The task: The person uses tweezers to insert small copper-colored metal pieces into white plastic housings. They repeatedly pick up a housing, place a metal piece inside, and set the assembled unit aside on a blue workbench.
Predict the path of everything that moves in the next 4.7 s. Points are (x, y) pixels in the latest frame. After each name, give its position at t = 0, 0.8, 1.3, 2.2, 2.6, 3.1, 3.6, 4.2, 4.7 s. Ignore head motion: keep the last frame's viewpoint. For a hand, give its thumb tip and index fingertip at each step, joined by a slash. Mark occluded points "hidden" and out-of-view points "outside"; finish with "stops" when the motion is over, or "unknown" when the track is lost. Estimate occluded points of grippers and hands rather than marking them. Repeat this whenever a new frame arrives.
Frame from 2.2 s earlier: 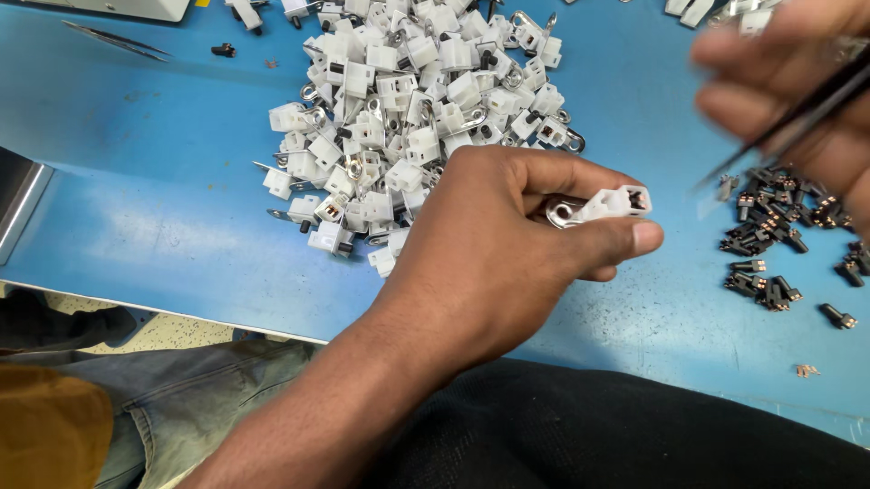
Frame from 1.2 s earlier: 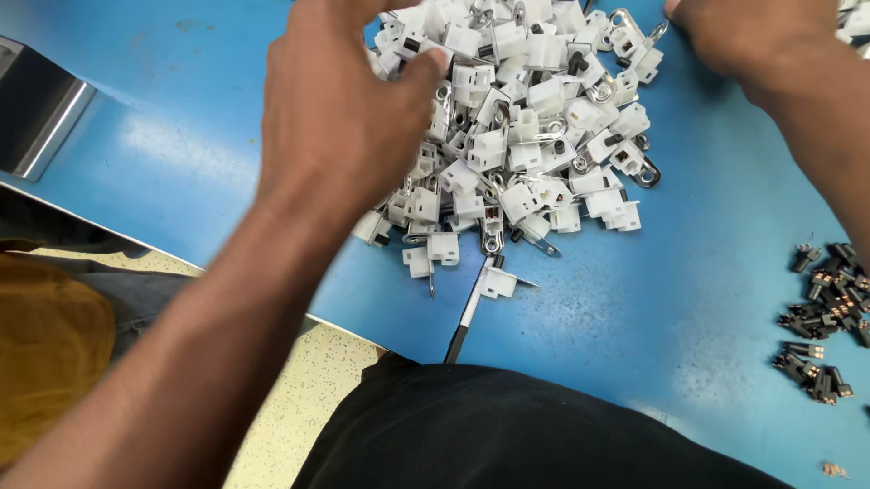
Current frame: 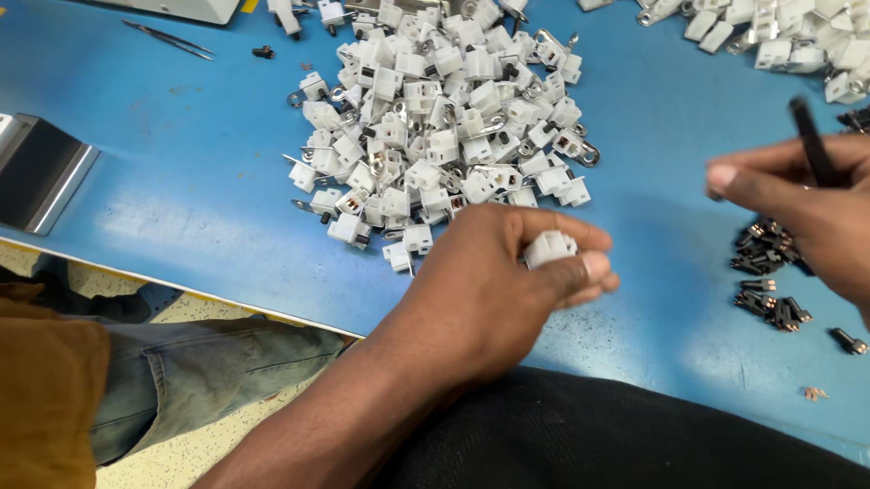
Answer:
black tweezers: (816, 152) (790, 179) (727, 119) (707, 138) (688, 91) (677, 63) (847, 239) (771, 239) (791, 196)
white plastic housing with metal loop: (549, 250) (595, 206) (626, 210) (632, 195) (358, 83) hidden hidden hidden hidden
white plastic housing with metal loop: hidden hidden hidden hidden hidden (613, 93) (590, 249) (589, 250) (613, 241)
black insert with copper contacts: (715, 190) (608, 196) (638, 198) hidden hidden hidden hidden hidden hidden
left hand: (603, 265)/(602, 257) (659, 213)/(652, 202) (699, 227)/(667, 236) (691, 217)/(667, 213) (406, 87)/(360, 80) (565, 158)/(539, 92) (637, 258)/(618, 252) (616, 282)/(604, 254) (640, 272)/(623, 247)
right hand: (711, 185)/(719, 183) (795, 86)/(726, 90) (798, 15)/(636, 75) (732, 70)/(645, 88) (688, 5)/(673, 19) (629, 117)/(630, 125) (794, 231)/(786, 231) (719, 262)/(728, 250) (708, 222)/(715, 215)

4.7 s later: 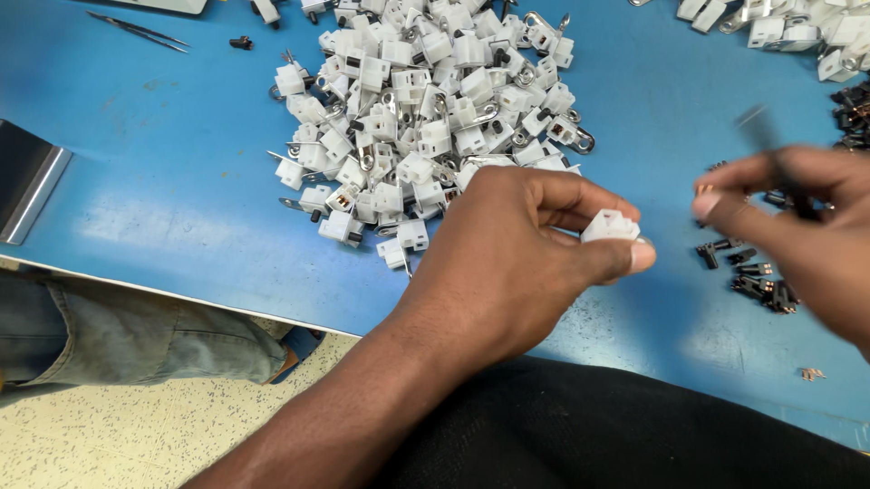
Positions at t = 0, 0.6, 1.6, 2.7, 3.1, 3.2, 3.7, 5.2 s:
black tweezers: (786, 177) (709, 229) (749, 103) (763, 188) (758, 113) (807, 89) (703, 238) hidden
white plastic housing with metal loop: (610, 230) (608, 199) (570, 169) hidden hidden hidden hidden hidden
white plastic housing with metal loop: hidden hidden hidden (598, 236) (599, 239) (603, 228) (601, 178) hidden
black insert with copper contacts: hidden hidden hidden hidden (717, 166) (709, 137) hidden hidden
left hand: (639, 261)/(621, 235) (656, 214)/(632, 204) (585, 188)/(579, 160) (625, 244)/(617, 235) (654, 266)/(597, 245) (675, 260)/(603, 244) (646, 203)/(601, 204) (403, 59)/(358, 32)
right hand: (703, 205)/(710, 198) (643, 209)/(656, 200) (791, 78)/(751, 84) (690, 237)/(694, 211) (709, 149)/(726, 144) (718, 123)/(726, 132) (657, 207)/(655, 187) (611, 14)/(611, 4)

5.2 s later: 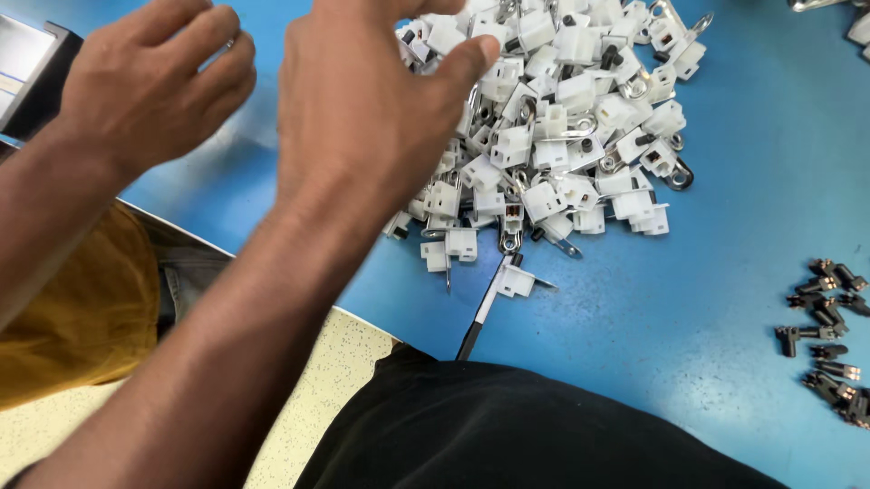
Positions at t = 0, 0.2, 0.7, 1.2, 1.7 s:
black tweezers: hidden hidden outside (869, 219) hidden
white plastic housing with metal loop: hidden hidden (685, 297) (725, 283) (749, 263)
left hand: (492, 42)/outside (650, 80)/(614, 9) (688, 330)/(674, 295) (753, 332)/(722, 290) (789, 319)/(749, 262)

